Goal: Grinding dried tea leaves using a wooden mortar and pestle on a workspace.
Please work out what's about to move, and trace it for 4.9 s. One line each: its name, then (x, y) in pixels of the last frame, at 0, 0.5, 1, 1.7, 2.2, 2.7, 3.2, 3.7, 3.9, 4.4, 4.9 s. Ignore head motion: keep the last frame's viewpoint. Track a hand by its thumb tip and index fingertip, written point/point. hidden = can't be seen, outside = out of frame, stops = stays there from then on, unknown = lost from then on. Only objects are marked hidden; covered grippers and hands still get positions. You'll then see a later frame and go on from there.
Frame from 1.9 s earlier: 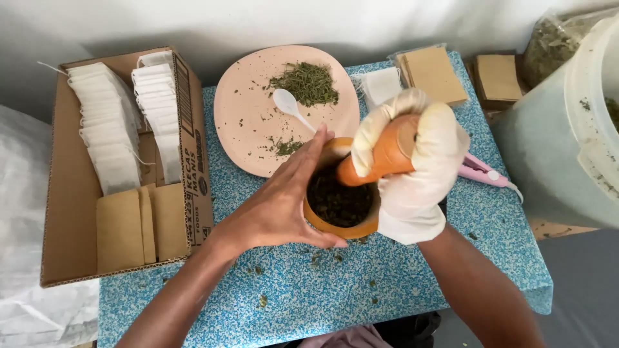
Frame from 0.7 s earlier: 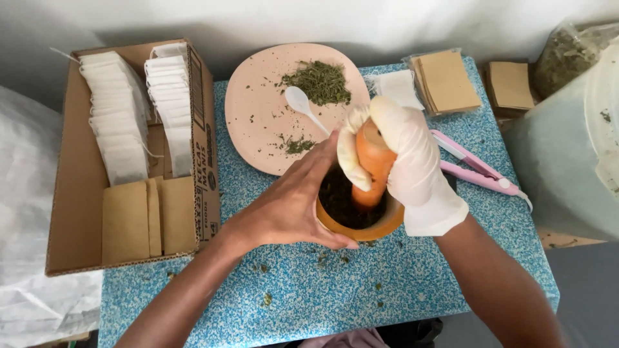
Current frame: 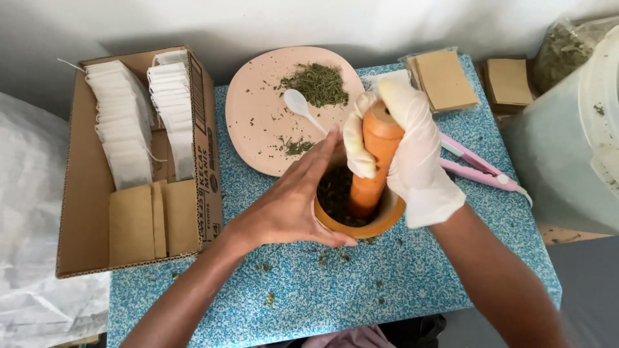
wooden pestle: (374, 159) (383, 149) (364, 155) (347, 169) (373, 161) (372, 148) (340, 162) (369, 139) (360, 153) (376, 180) (341, 208)
wooden mortar: (358, 193) (357, 191) (356, 194) (357, 194) (359, 193) (357, 193) (354, 196) (360, 193) (359, 192) (356, 182) (358, 177)
left hand: (353, 251)/(335, 130) (353, 252)/(336, 131) (353, 250)/(336, 129) (353, 253)/(347, 150) (353, 250)/(336, 130) (351, 252)/(336, 133) (353, 249)/(351, 160) (352, 253)/(335, 131) (353, 250)/(337, 138) (348, 251)/(334, 131) (345, 235)/(332, 134)
right hand: (386, 79)/(364, 117) (435, 97)/(382, 125) (392, 68)/(364, 119) (320, 141)/(324, 170) (383, 72)/(371, 142) (357, 97)/(353, 155) (305, 116)/(314, 172) (374, 46)/(360, 116) (352, 75)/(346, 121) (334, 195)/(336, 171) (299, 202)/(306, 186)

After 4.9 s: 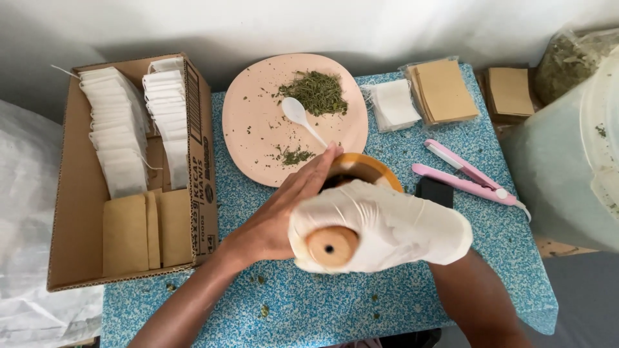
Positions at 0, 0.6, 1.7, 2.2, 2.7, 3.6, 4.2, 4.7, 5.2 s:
wooden pestle: (337, 238) (369, 161) (381, 191) (406, 158) (376, 176) (397, 179) (400, 176) (373, 177) (367, 191)
wooden mortar: (356, 196) (356, 208) (355, 210) (355, 208) (352, 208) (353, 208) (351, 208) (335, 209) (336, 211)
left hand: (342, 256)/(329, 151) (348, 271)/(330, 147) (347, 271)/(332, 148) (347, 270)/(332, 149) (349, 270)/(330, 148) (351, 268)/(329, 147) (362, 272)/(313, 162) (343, 263)/(287, 166) (342, 269)/(317, 151)
right hand: (293, 230)/(301, 215) (334, 123)/(349, 113) (352, 173)/(364, 164) (409, 134)/(423, 115) (350, 160)/(366, 147) (365, 165)/(380, 157) (369, 163)/(381, 147) (345, 160)/(364, 153) (335, 174)/(350, 162)

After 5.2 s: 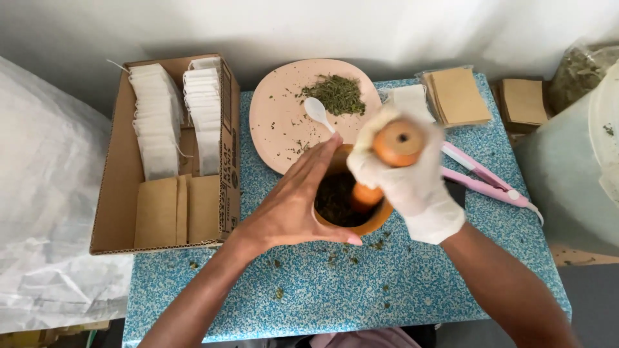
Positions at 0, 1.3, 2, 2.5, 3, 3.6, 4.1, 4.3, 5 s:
wooden pestle: (384, 166) (357, 144) (386, 179) (380, 178) (382, 162) (360, 157) (363, 163) (384, 162) (375, 166)
right hand: (356, 151)/(370, 138) (335, 130)/(349, 109) (344, 162)/(357, 160) (347, 172)/(368, 155) (362, 141)/(376, 130) (334, 135)/(347, 131) (342, 147)/(351, 130) (364, 142)/(378, 130) (357, 137)/(372, 133)

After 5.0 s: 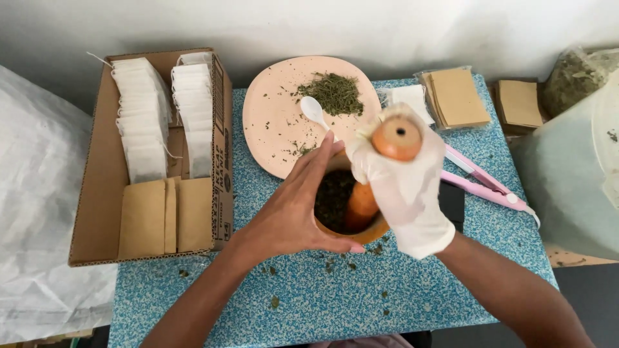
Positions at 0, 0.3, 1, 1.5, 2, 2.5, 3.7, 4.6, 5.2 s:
wooden pestle: (380, 174) (376, 157) (390, 155) (371, 159) (356, 146) (367, 149) (366, 160) (379, 171) (372, 148)
right hand: (360, 143)/(377, 139) (358, 133)/(375, 131) (371, 136)/(382, 126) (351, 131)/(361, 113) (339, 119)/(357, 102) (330, 139)/(348, 131) (345, 130)/(366, 119) (367, 139)/(381, 124) (359, 109)/(382, 118)

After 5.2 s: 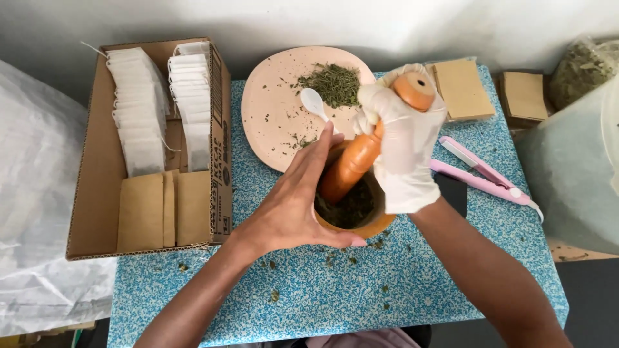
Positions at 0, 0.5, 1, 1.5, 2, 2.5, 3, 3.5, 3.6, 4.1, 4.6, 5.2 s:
wooden pestle: (373, 139) (378, 137) (343, 161) (347, 147) (374, 168) (397, 196) (382, 145) (384, 141) (377, 137) (394, 148) (359, 162) (358, 160)
left hand: (360, 249)/(327, 124) (358, 251)/(325, 125) (360, 249)/(347, 143) (360, 247)/(322, 129) (357, 253)/(325, 126) (354, 247)/(324, 125) (358, 248)/(328, 122) (358, 250)/(331, 125) (357, 250)/(330, 125) (356, 250)/(328, 125) (355, 250)/(328, 132) (358, 251)/(314, 119)
right hand: (361, 99)/(384, 108) (353, 107)/(366, 104) (303, 167)/(318, 159) (311, 114)/(339, 108) (338, 142)/(358, 152) (360, 166)/(388, 168) (375, 83)/(398, 104) (367, 92)/(395, 105) (369, 75)/(388, 95) (359, 113)/(388, 117) (317, 134)/(333, 130) (321, 143)/(338, 127)

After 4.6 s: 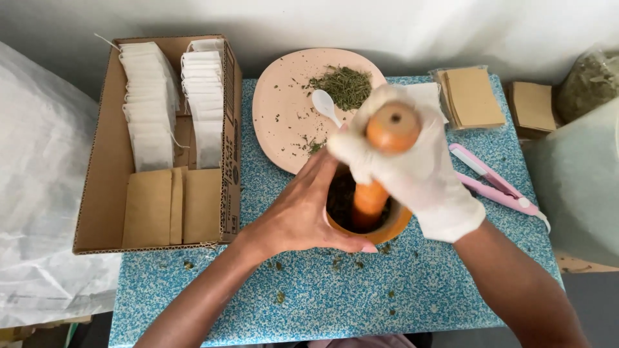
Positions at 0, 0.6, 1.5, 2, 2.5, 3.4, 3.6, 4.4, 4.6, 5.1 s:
wooden pestle: (381, 166) (383, 165) (418, 169) (416, 154) (414, 153) (399, 156) (416, 164) (401, 171) (391, 173) (404, 157)
left hand: (369, 254)/(347, 134) (373, 255)/(334, 121) (371, 253)/(339, 126) (371, 254)/(339, 126) (371, 253)/(341, 127) (373, 254)/(340, 126) (370, 254)/(337, 127) (372, 253)/(345, 127) stops
right hand: (340, 137)/(356, 134) (345, 146)/(365, 131) (374, 138)/(407, 136) (381, 118)/(414, 116) (385, 117)/(418, 110) (356, 148)/(383, 131) (365, 150)/(399, 140) (357, 161)/(381, 147) (362, 154)/(387, 134) (368, 149)/(391, 107)

